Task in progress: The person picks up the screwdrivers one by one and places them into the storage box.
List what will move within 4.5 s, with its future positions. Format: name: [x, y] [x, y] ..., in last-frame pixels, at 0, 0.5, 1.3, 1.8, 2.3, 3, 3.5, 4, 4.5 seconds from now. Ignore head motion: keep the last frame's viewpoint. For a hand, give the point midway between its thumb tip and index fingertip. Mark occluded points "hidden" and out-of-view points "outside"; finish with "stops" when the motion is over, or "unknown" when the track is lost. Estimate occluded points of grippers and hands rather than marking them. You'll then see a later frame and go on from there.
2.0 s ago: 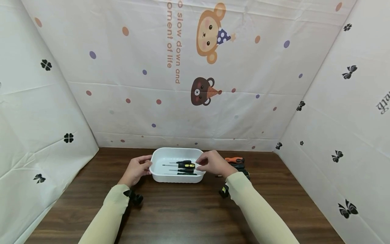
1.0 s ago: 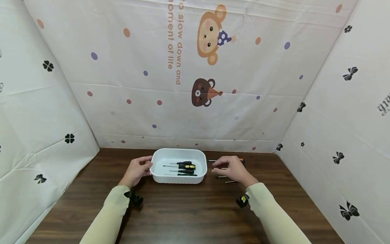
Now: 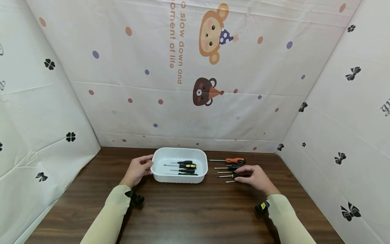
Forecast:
small black screwdriver: [235, 181] [235, 181] [237, 181] [237, 180] [238, 180] [238, 180] [239, 180] [235, 176] [230, 170]
right hand: [237, 177] [242, 178] [246, 181] [246, 182] [247, 184] [249, 186] [251, 185] [247, 180] [241, 173]

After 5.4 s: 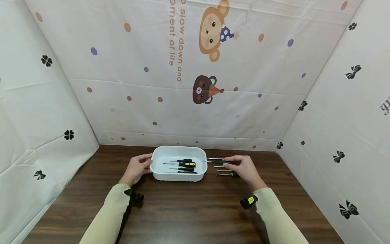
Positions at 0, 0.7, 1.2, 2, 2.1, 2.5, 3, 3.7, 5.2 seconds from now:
small black screwdriver: [215, 162] [203, 158] [196, 157] [190, 156] [189, 156] [186, 154] [183, 154] [183, 156] [182, 157]
right hand: [225, 164] [213, 160] [207, 159] [199, 157] [198, 157] [194, 156] [191, 155] [190, 155] [193, 160]

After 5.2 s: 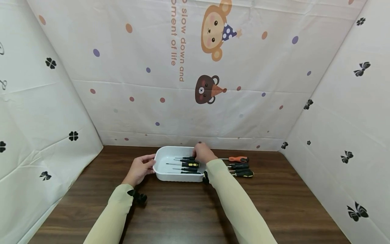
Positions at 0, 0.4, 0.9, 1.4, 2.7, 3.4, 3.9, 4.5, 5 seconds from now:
right hand: [196, 160] [196, 160] [196, 161] [194, 158] [213, 153] [233, 159] [239, 166] [246, 172] [246, 174]

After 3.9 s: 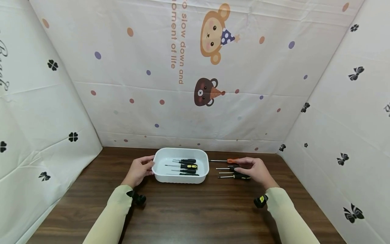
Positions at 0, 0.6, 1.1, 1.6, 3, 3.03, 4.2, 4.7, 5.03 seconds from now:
large black and yellow screwdriver: [235, 176] [235, 176] [235, 176] [235, 176] [235, 177] [235, 177] [223, 163] [212, 161] [208, 160]
right hand: [237, 167] [244, 173] [244, 175] [244, 177] [245, 181] [245, 180] [233, 166] [223, 165] [218, 163]

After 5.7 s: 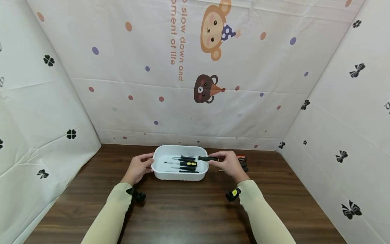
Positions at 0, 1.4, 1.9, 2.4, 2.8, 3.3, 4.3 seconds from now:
large black and yellow screwdriver: [199, 158] [185, 165] [184, 167] stops
right hand: [210, 161] [193, 166] [191, 168] [191, 171] [191, 171] [191, 172] [194, 165]

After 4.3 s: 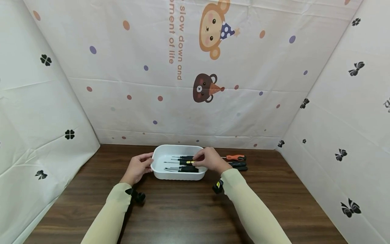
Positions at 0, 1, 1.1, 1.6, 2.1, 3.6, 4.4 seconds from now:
right hand: [194, 164] [209, 159] [211, 158] [225, 160] [234, 161] [242, 170] [242, 174]

